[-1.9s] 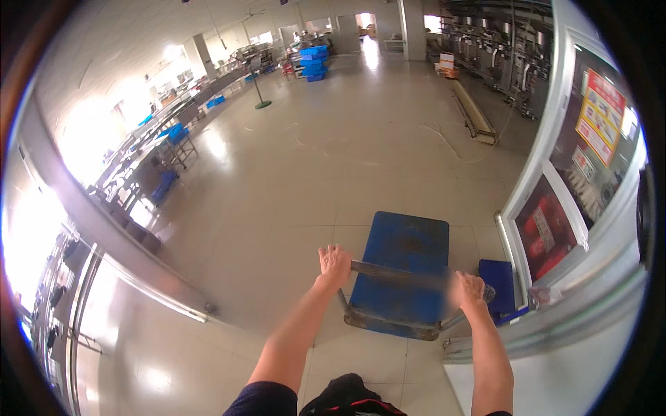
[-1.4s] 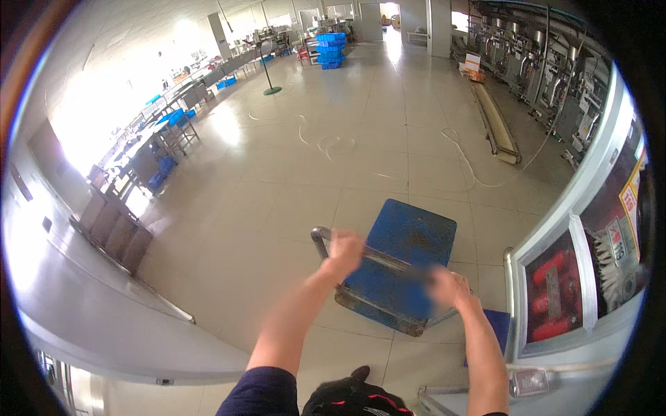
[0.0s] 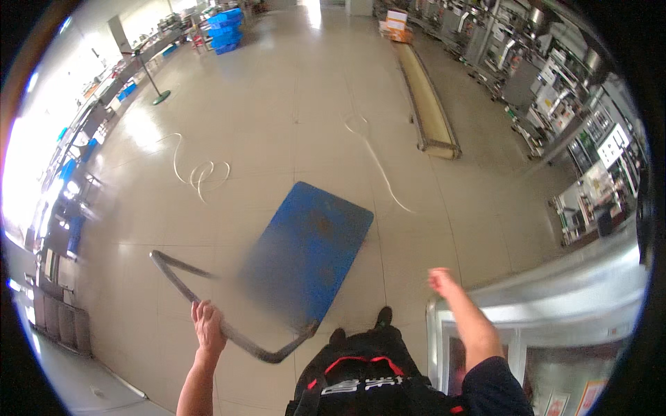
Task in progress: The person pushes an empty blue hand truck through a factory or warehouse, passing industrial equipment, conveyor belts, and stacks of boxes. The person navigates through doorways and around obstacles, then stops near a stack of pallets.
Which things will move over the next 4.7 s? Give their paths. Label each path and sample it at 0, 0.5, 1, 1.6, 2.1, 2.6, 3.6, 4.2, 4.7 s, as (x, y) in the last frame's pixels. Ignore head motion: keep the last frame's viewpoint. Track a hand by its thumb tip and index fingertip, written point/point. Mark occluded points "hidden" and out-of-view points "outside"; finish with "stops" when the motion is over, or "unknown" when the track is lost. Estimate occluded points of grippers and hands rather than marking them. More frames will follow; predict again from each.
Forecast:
blue platform hand truck: (302, 260) (307, 236) (277, 262) (280, 275) (294, 291) (269, 344) (286, 279) (275, 224) (266, 173)
long white plastic strap: (401, 206) (401, 206) (274, 67) (127, 327) (162, 292) (221, 183) (264, 344) hidden hidden
left hand: (220, 321)/(219, 318) (218, 353)/(207, 352) (237, 339)/(228, 344) (278, 329)/(269, 332) (267, 330)/(258, 334) (213, 362)/(181, 355) outside (216, 251)/(216, 229) (239, 190)/(241, 187)
right hand: (427, 272)/(428, 272) (504, 159)/(500, 167) (226, 101)/(224, 104) unknown

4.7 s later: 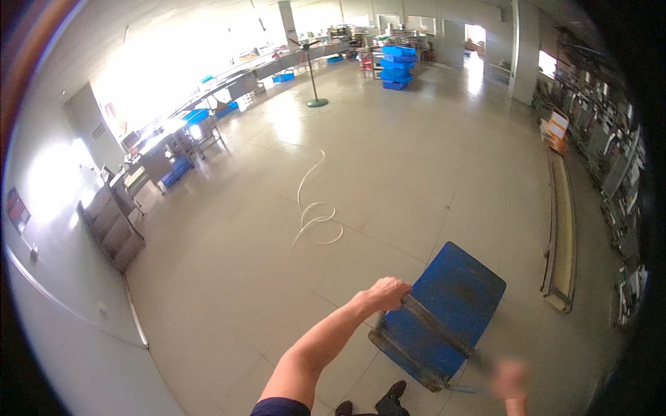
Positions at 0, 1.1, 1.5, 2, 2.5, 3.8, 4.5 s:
blue platform hand truck: (443, 312) (506, 179) (521, 161) (520, 133) (508, 112) (485, 83) (470, 73)
left hand: (399, 301)/(402, 298) (471, 183)/(471, 180) (473, 158)/(473, 154) (483, 131)/(483, 132) (476, 113)/(476, 113) (460, 86)/(460, 86) (453, 79)/(453, 79)
right hand: (493, 369)/(496, 367) (543, 206)/(543, 205) (535, 181)/(535, 179) (528, 147)/(528, 145) (515, 125)/(515, 124) (490, 91)/(490, 91) (481, 80)/(480, 79)

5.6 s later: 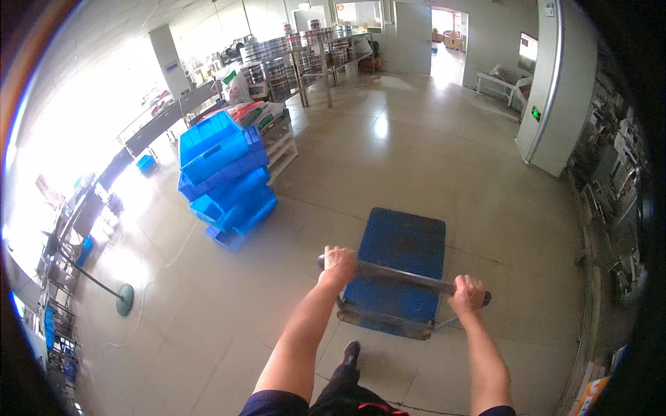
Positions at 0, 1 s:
blue platform hand truck: (398, 270) (399, 139)
left hand: (349, 263)/(348, 261) (382, 134)/(379, 135)
right hand: (459, 285)/(460, 284) (445, 148)/(445, 144)

